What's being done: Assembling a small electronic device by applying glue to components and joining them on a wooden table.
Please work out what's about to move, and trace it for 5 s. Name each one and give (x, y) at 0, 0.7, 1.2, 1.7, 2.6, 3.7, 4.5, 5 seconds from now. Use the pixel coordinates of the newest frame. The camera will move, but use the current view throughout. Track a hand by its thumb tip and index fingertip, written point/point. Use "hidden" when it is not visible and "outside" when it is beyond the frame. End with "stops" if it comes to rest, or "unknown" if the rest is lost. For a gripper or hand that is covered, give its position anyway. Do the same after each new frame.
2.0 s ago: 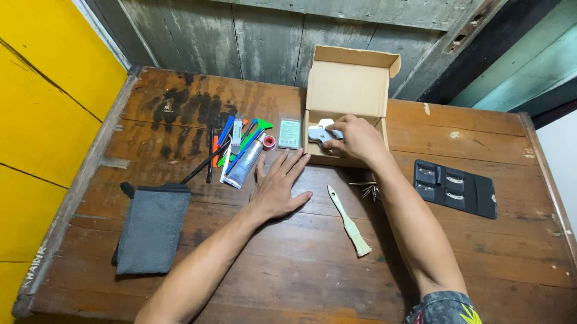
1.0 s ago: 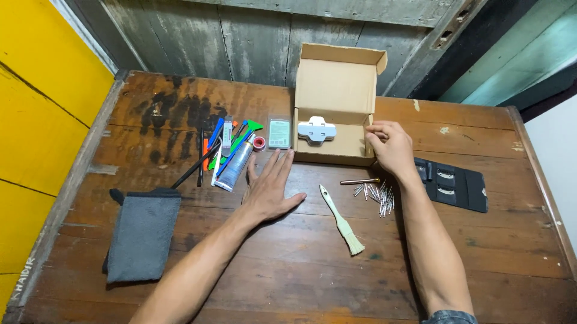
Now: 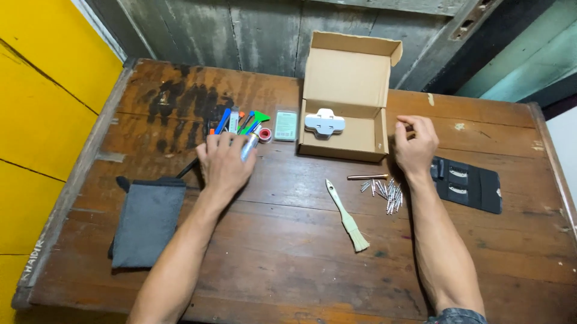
glue tube with white nozzle: (248, 148) (245, 142) (300, 169) (295, 177) (324, 203) (322, 211) (324, 205) (323, 206)
pale green brush: (347, 217) (347, 217) (343, 213) (364, 192) (409, 207) (386, 210) (387, 222) (379, 222)
left hand: (256, 151)/(248, 140) (248, 152)/(239, 137) (292, 171)/(296, 158) (299, 177)/(299, 161) (326, 215)/(329, 192) (324, 219)/(333, 193) (326, 213)/(332, 191) (327, 213)/(332, 191)
right hand: (400, 123)/(400, 117) (374, 142)/(372, 141) (344, 226)/(361, 223) (360, 204)/(364, 202) (379, 197)/(380, 192) (358, 207)/(363, 200) (359, 205)/(363, 202) (358, 205)/(355, 204)

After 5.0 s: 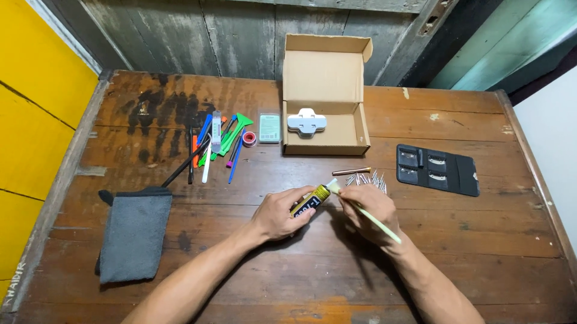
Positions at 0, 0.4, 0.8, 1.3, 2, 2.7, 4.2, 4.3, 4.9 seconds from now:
glue tube with white nozzle: (310, 202) (311, 203) (312, 201) (310, 197) (312, 203) (310, 202) (308, 203) (309, 204) (301, 187)
pale green brush: (365, 213) (365, 212) (372, 210) (368, 216) (384, 198) (365, 212) (357, 209) (369, 202) (358, 221)
left hand: (314, 209)/(318, 187) (315, 210)/(318, 187) (315, 209)/(318, 187) (311, 205)/(312, 183) (315, 212)/(317, 185) (311, 206)/(313, 184) (304, 198)/(313, 185) (307, 207)/(314, 187) (304, 205)/(303, 181)
right hand: (343, 198)/(340, 198) (342, 198)/(342, 197) (344, 194)/(344, 194) (343, 202)/(340, 195) (352, 184)/(353, 183) (340, 198)/(341, 193) (333, 203)/(329, 198) (341, 192)/(340, 188) (330, 216)/(328, 212)

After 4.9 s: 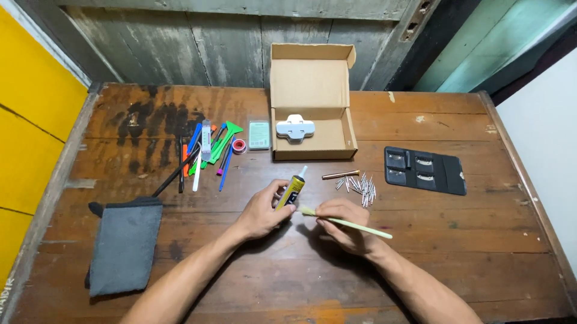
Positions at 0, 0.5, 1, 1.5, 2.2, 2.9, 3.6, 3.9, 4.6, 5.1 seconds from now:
glue tube with white nozzle: (290, 193) (297, 203) (298, 202) (300, 199) (319, 203) (318, 199) (317, 198) (318, 198) (324, 199) (322, 201)
pale green brush: (345, 223) (370, 203) (371, 200) (368, 206) (373, 211) (377, 215) (374, 218) (376, 213) (376, 215) (374, 219)
left hand: (293, 210)/(292, 187) (298, 212)/(305, 193) (299, 212)/(302, 192) (307, 213)/(305, 187) (322, 211)/(324, 188) (321, 210)/(322, 185) (320, 208)/(321, 185) (320, 209)/(321, 185) (321, 212)/(326, 189) (321, 212)/(326, 189)
right hand: (318, 220)/(315, 215) (341, 195)/(342, 189) (344, 192)/(343, 188) (341, 200)/(339, 196) (345, 195)/(344, 194) (346, 194)/(347, 193) (345, 193)/(346, 194) (348, 192)/(350, 193) (347, 194)/(349, 195) (339, 203)/(341, 202)

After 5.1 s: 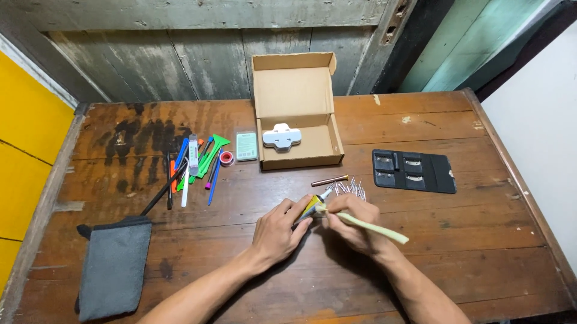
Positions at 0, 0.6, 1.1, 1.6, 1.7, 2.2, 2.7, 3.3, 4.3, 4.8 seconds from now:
glue tube with white nozzle: (309, 209) (309, 209) (310, 214) (310, 215) (310, 215) (311, 217) (309, 217) (310, 217) (311, 218) (314, 224)
pale green brush: (362, 224) (363, 222) (356, 238) (371, 225) (363, 233) (369, 224) (368, 228) (369, 229) (371, 219) (377, 213)
left hand: (309, 221)/(313, 197) (309, 221)/(312, 198) (312, 225)/(314, 200) (311, 226)/(313, 201) (311, 226)/(313, 200) (312, 227)/(314, 202) (311, 228)/(314, 202) (311, 229)/(314, 203) (310, 229)/(314, 204) (309, 231)/(317, 210)
right hand: (326, 210)/(327, 209) (332, 207)/(334, 206) (332, 212)/(335, 212) (348, 203)/(349, 200) (340, 209)/(341, 208) (347, 202)/(346, 201) (340, 211)/(336, 210) (342, 209)/(337, 208) (346, 201)/(341, 197) (347, 202)/(345, 199)

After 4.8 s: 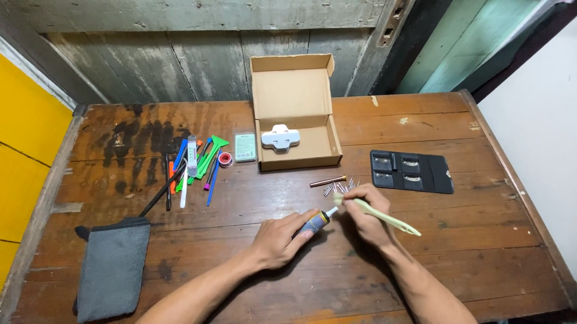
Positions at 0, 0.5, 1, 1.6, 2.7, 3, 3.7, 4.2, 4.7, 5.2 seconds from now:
glue tube with white nozzle: (314, 224) (312, 222) (305, 221) (304, 216) (304, 218) (304, 219) (307, 220) (306, 218) stops
pale green brush: (376, 213) (374, 215) (370, 216) (370, 228) (364, 229) (356, 244) (370, 232) (369, 235) (363, 242) (363, 239)
right hand: (346, 202)/(344, 200) (340, 209)/(344, 206) (339, 205)/(339, 203) (333, 213)/(335, 212) (339, 210)/(336, 208) (329, 225)/(326, 222) (343, 209)/(340, 207) (340, 215)/(337, 212) (334, 216)/(332, 214) (332, 216)/(333, 213)

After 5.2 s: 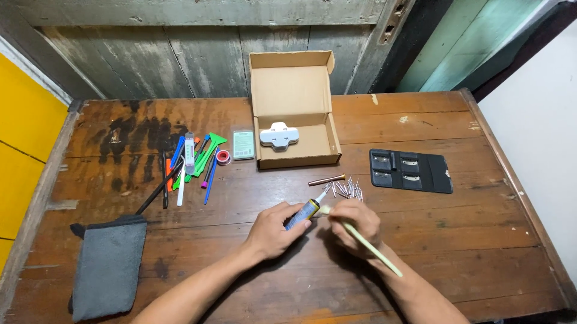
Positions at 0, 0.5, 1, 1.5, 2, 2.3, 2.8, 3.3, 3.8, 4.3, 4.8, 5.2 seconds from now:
pale green brush: (362, 239) (373, 231) (367, 224) (362, 230) (359, 231) (360, 229) (363, 226) (364, 225) (355, 243) (360, 238) (359, 242) (366, 247)
left hand: (308, 221)/(307, 205) (310, 228)/(308, 209) (309, 226)/(308, 209) (308, 225)/(308, 208) (309, 223)/(308, 206) (310, 226)/(309, 209) (309, 228)/(311, 213) (310, 229)/(308, 214) (309, 226)/(307, 210) (308, 227)/(308, 213) (306, 229)/(309, 219) (304, 222)/(309, 211)
right hand: (331, 216)/(332, 213) (343, 206)/(344, 204) (341, 201)/(339, 200) (334, 208)/(332, 206) (328, 211)/(327, 209) (331, 210)/(328, 208) (338, 205)/(336, 203) (340, 205)/(337, 204) (323, 224)/(320, 222) (331, 219)/(327, 216) (326, 223)/(324, 220) (334, 225)/(331, 222)

